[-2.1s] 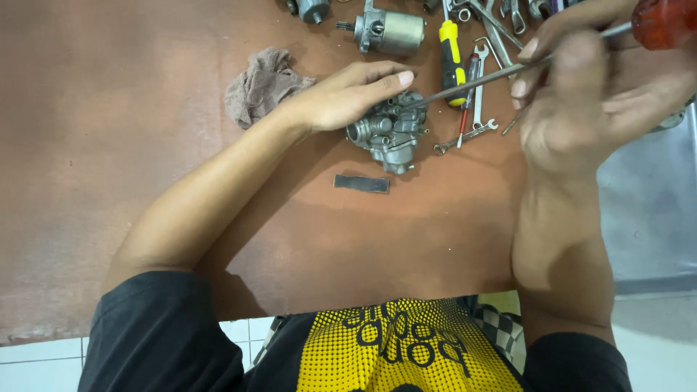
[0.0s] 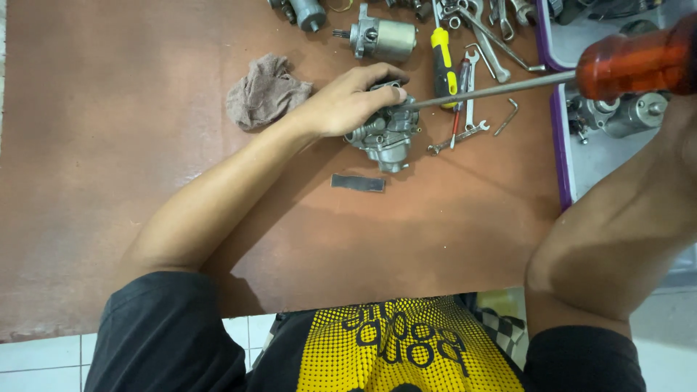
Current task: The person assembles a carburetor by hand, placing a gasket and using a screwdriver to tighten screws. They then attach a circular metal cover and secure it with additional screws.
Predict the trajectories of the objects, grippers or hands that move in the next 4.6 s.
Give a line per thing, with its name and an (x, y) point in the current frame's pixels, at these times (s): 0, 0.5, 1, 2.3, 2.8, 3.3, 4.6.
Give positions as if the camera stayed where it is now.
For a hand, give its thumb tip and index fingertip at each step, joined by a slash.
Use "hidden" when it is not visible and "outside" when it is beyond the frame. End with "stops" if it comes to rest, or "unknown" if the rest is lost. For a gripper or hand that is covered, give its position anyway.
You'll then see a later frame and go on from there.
grey metal carburetor body: (386, 128) (385, 129) (381, 129) (389, 141) (393, 138) (397, 140) (390, 143)
long screwdriver with red and black handle: hidden hidden (563, 81) (578, 100) hidden hidden (489, 58)
left hand: (395, 94)/(402, 81) (395, 95)/(400, 82) (390, 96)/(398, 84) (403, 104)/(393, 102) (401, 101)/(391, 93) (406, 110)/(401, 101) (388, 113)/(380, 94)

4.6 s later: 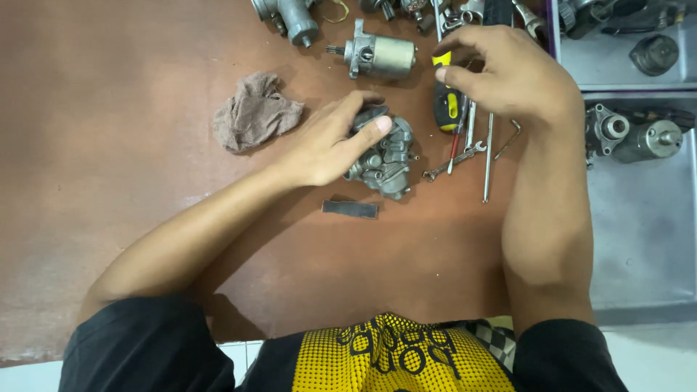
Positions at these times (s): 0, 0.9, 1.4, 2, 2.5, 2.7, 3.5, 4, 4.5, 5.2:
grey metal carburetor body: (383, 154) (377, 155) (372, 157) (365, 157) (352, 140) (353, 129) (348, 113) (358, 120) (358, 115) (360, 111)
left hand: (381, 125)/(373, 100) (356, 117)/(369, 99) (339, 125)/(359, 99) (364, 182)/(343, 98) (358, 176)/(315, 69) (357, 171)/(316, 60) (353, 150)/(312, 35) (358, 167)/(312, 65) (364, 166)/(323, 62) (363, 158)/(327, 60)
right hand: (449, 78)/(440, 55) (445, 86)/(432, 61) (408, 168)/(381, 117) (407, 185)/(372, 127) (396, 172)/(364, 122) (397, 160)/(360, 107) (381, 141)/(356, 82) (394, 155)/(372, 98) (392, 152)/(375, 96) (384, 160)/(377, 95)

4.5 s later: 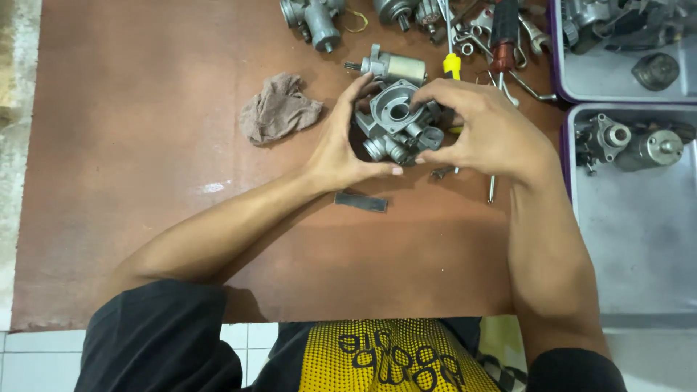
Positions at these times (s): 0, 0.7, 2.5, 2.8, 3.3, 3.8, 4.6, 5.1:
round metal carburetor cover: (656, 72) (656, 72) (643, 15) (424, 94) (395, 117) (391, 118) (395, 114) (404, 126)
left hand: (399, 174)/(368, 72) (398, 165)/(372, 71) (390, 163)/(374, 75) stops
right hand: (429, 160)/(417, 105) (422, 167)/(421, 103) (612, 37)/(632, 5) (457, 120)/(434, 60) (427, 140)/(399, 82) (423, 142)/(400, 81) (424, 143)/(406, 82) (435, 152)/(416, 93)

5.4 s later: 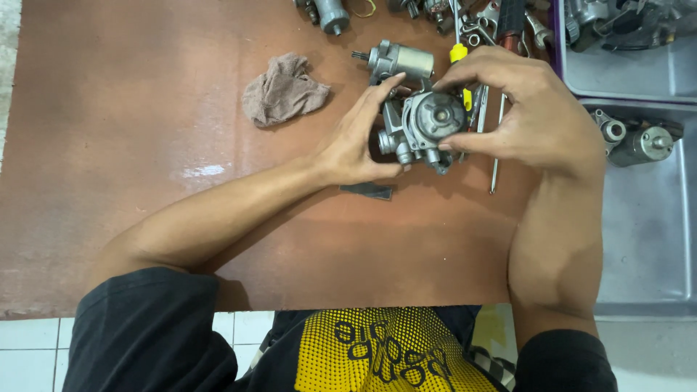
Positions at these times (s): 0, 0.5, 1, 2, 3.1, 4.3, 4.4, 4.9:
round metal carburetor cover: (439, 117) (437, 119) (436, 119) (560, 44) (474, 84) (487, 81) (482, 79) (439, 111)
right hand: (453, 151)/(443, 90) (456, 147)/(436, 78) (456, 143)/(450, 71) (607, 60)/(540, 10) (497, 87)/(474, 58) (526, 77)/(489, 46) (517, 79)/(485, 46) (449, 139)/(439, 86)

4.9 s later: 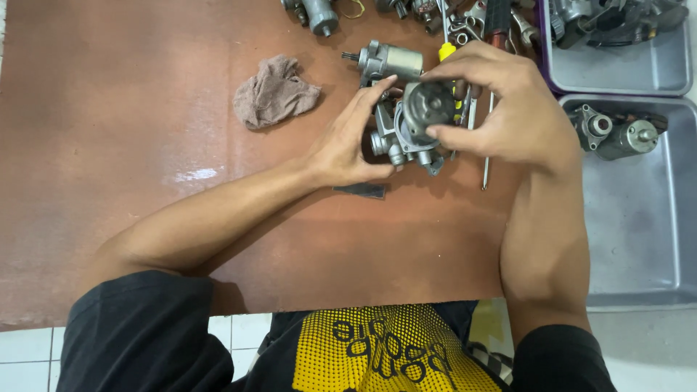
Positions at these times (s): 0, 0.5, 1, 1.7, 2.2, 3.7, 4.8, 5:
grey metal carburetor body: (408, 132) (408, 133) (409, 133) (409, 135) (412, 137) (398, 146) stops
round metal carburetor cover: (429, 107) (425, 123) (423, 121) (419, 127) (415, 131) (395, 147) stops
left hand: (394, 168)/(392, 78) (394, 168)/(391, 79) (394, 168)/(391, 79) (389, 169)/(390, 83) (397, 176)/(408, 118) (387, 179)/(396, 127) stops
right hand: (440, 135)/(428, 81) (436, 152)/(419, 96) (434, 153)/(419, 92) (427, 130)/(437, 107) (419, 135)/(425, 109) (570, 60)/(566, 53) (564, 53)/(566, 41) (563, 56)/(566, 41)

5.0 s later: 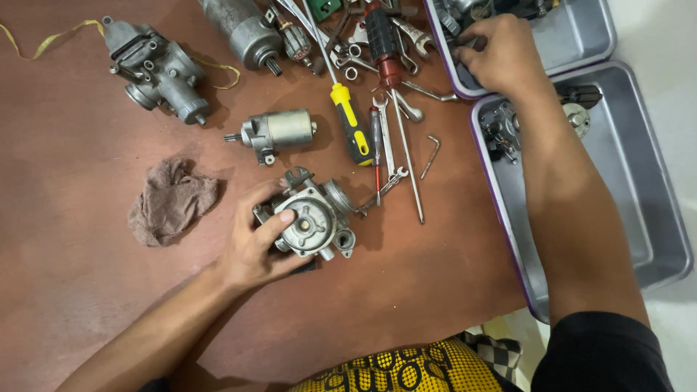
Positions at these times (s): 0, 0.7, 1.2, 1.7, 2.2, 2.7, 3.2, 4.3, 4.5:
grey metal carburetor body: (308, 219) (308, 221) (312, 219) (317, 220) (283, 186) (277, 187) (312, 217) stops
round metal carburetor cover: (306, 223) (305, 226) (310, 223) (318, 220) (267, 165) (260, 165) (315, 213) stops
small metal screw: hidden (483, 47) (485, 41) (344, 193) (338, 189) (343, 178) (323, 174) (310, 207) (309, 202)
left hand: (314, 245)/(291, 210) (314, 249)/(291, 213) (316, 247)/(297, 209) (315, 250)/(299, 209) (307, 223)/(244, 162) (299, 221)/(237, 158) (312, 249)/(296, 202) (311, 244)/(301, 212) (310, 244)/(301, 211)
right hand: (465, 54)/(464, 37) (490, 50)/(489, 42) (487, 53)/(489, 39) (363, 195)/(355, 181) (352, 192)/(342, 181) (354, 179)/(346, 170) (340, 179)/(329, 165) (327, 208)/(311, 202) (329, 200)/(315, 195)

